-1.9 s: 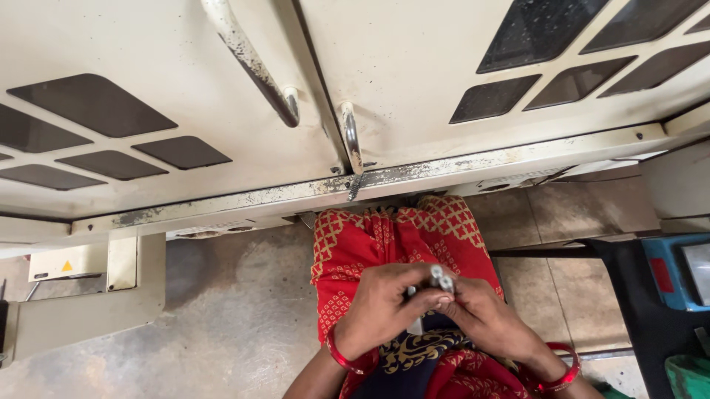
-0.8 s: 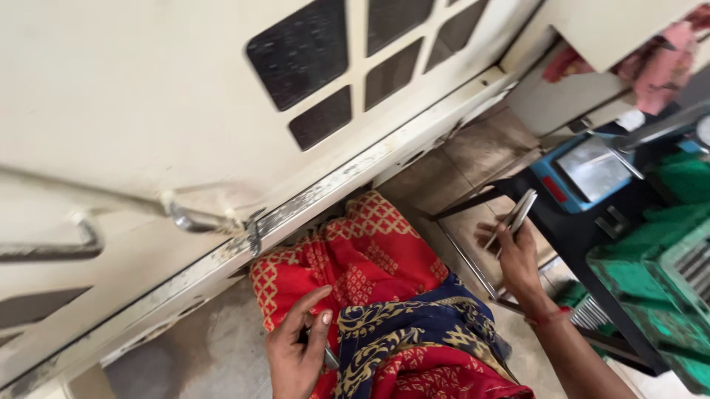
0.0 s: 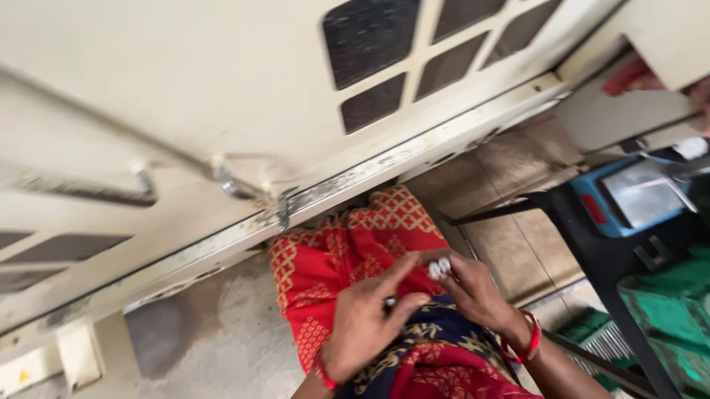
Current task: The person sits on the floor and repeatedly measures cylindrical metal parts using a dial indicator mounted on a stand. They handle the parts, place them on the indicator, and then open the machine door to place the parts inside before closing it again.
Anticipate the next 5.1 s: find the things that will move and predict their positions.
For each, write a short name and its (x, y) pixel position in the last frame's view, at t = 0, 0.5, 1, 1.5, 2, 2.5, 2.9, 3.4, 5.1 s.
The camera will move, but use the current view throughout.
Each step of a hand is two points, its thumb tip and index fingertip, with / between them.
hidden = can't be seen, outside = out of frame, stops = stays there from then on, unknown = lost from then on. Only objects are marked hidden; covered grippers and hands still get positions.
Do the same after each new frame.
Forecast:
pair of machined steel pins: (439, 268) (420, 293) (431, 285) (434, 284) (684, 250) hidden hidden hidden hidden
small flat metal snap gauge: (390, 303) hidden hidden hidden (355, 309) (358, 317) (359, 311) (352, 283) (619, 264)
left hand: (427, 302)/(414, 255) (419, 302)/(418, 272) (432, 291)/(433, 262) (431, 291)/(434, 262) (375, 270)/(373, 254) (366, 279)/(362, 266) (368, 274)/(365, 258) (358, 265)/(357, 245) unknown
right hand: (432, 273)/(422, 257) (410, 286)/(399, 272) (420, 279)/(408, 262) (424, 285)/(412, 263) (694, 280)/(698, 262) outside outside outside/(704, 218) outside

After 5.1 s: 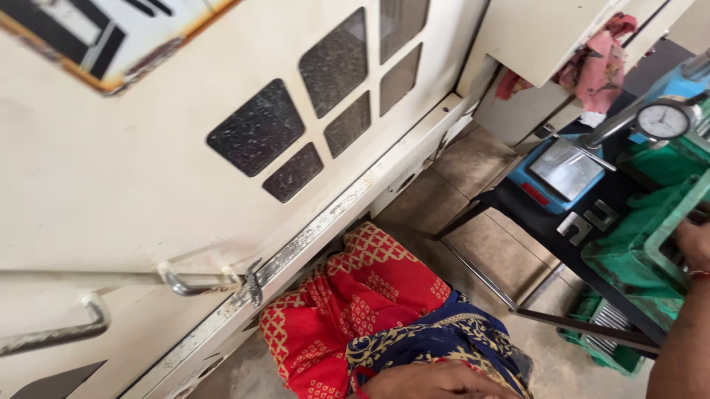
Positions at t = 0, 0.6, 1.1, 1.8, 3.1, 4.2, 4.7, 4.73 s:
dark steel rod blank: hidden hidden hidden (291, 346) (262, 361) (125, 279) (170, 213) (171, 209)
dark steel rod blank: hidden hidden hidden (295, 333) (270, 347) (224, 237) (254, 189) (254, 187)
cream sliding door with long white handle: (67, 349) (67, 349) (67, 349) (67, 349) (67, 349) outside (49, 246) (48, 244)
cream sliding door with chrome handle and latch: (255, 139) (255, 139) (255, 139) (255, 139) (255, 139) (244, 125) (264, 95) (264, 93)

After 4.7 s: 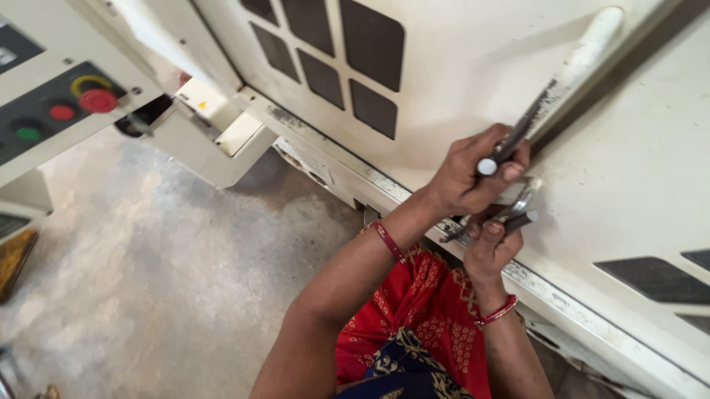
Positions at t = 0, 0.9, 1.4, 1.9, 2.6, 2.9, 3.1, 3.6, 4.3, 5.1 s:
dark steel rod blank: (488, 167) (425, 163) (387, 150) (401, 163) (358, 151) (317, 124) (296, 118) (238, 93) (214, 79) (202, 56)
dark steel rod blank: (517, 223) (460, 221) (432, 215) (435, 235) (439, 244) (453, 248) (458, 249) (455, 250) (452, 251) (446, 244)
cream sliding door with long white handle: (416, 67) (356, 37) (318, 24) (316, 27) (287, 6) outside outside outside outside outside
cream sliding door with chrome handle and latch: (641, 205) (565, 197) (545, 185) (643, 224) (697, 269) outside outside (701, 243) (683, 233) (577, 214)
left hand: (521, 170)/(522, 160) (448, 165)/(456, 158) (405, 156)/(418, 150) (426, 174)/(439, 180) (387, 159)/(386, 165) (339, 122)/(350, 140) (309, 99)/(324, 112) (241, 60)/(259, 72) (214, 47)/(229, 51) (212, 33)/(228, 42)
right hand: (497, 228)/(482, 220) (438, 217)/(434, 210) (410, 209)/(415, 199) (415, 225)/(413, 219) (418, 232)/(417, 226) (431, 241)/(428, 230) (436, 242)/(435, 231) (437, 240)/(437, 232) (433, 237)/(435, 232) (426, 234)/(427, 227)

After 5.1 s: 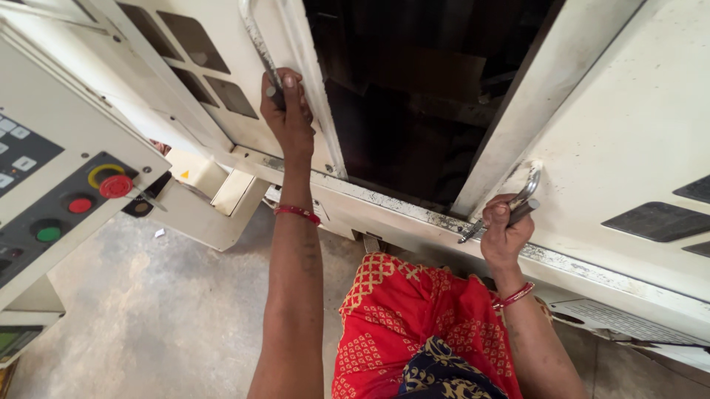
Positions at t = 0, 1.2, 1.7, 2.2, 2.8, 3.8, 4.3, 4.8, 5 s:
dark steel rod blank: (276, 98) (241, 88) (159, 92) (187, 76) (332, 17) (332, 155) stops
dark steel rod blank: (519, 213) (569, 237) outside (549, 234) (408, 166) (347, 15) (337, 13) (326, 10) (322, 8)
cream sliding door with long white handle: (216, 61) (198, 56) (142, 48) (151, 19) (205, 47) stops
cream sliding door with chrome handle and latch: (638, 150) (680, 186) outside hidden hidden hidden hidden hidden hidden
shiny machined steel pin: hidden hidden (315, 25) (315, 25) outside (335, 140) (337, 140) (332, 139) (331, 140)
left hand: (286, 76)/(296, 81) (257, 65)/(264, 73) (157, 48)/(166, 52) (181, 38)/(185, 38) (337, 5)/outside (334, 157)/(339, 138) (334, 159)/(337, 140) stops
right hand: (501, 207)/(491, 206) (547, 230)/(539, 227) outside (535, 246)/(543, 240) (403, 171)/(407, 160) (370, 5)/(383, 1) outside unknown

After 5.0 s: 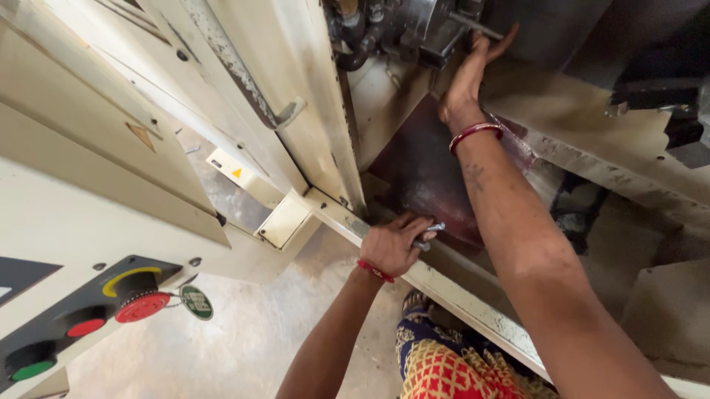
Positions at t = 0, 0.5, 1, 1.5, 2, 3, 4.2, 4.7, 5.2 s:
dark steel rod blank: (422, 245) (419, 246) (448, 309) outside outside hidden hidden hidden hidden
dark steel rod blank: (477, 27) (497, 42) outside stops
shiny machined steel pin: (434, 228) (432, 234) (471, 314) outside outside outside outside outside outside
left hand: (420, 244)/(431, 219) (419, 247)/(433, 219) (481, 305)/(482, 289) outside outside outside outside outside outside
right hand: (498, 4)/outside (490, 7)/outside outside/(550, 386) outside outside outside unknown

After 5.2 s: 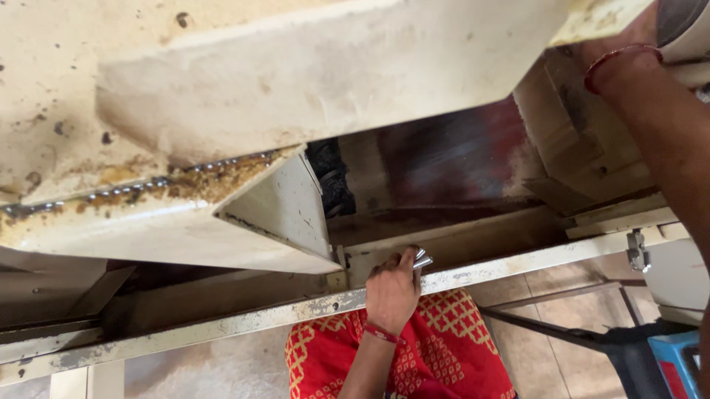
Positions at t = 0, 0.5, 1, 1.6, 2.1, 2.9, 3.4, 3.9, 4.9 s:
cream sliding door with chrome handle and latch: (627, 213) (627, 213) (627, 213) hidden hidden outside (513, 234) (431, 226) (520, 202)
shiny machined steel pin: (423, 264) (422, 255) (422, 250) (424, 251) (424, 248) (432, 255) (336, 324) outside outside
shiny machined steel pin: (419, 256) (422, 253) (423, 244) (423, 244) (422, 245) (435, 270) (330, 365) outside outside
left hand: (416, 267)/(412, 249) (416, 261)/(412, 244) (416, 257)/(410, 239) (418, 253)/(411, 238) (420, 256)/(414, 241) (429, 262)/(425, 249) (330, 334)/(330, 314) outside outside

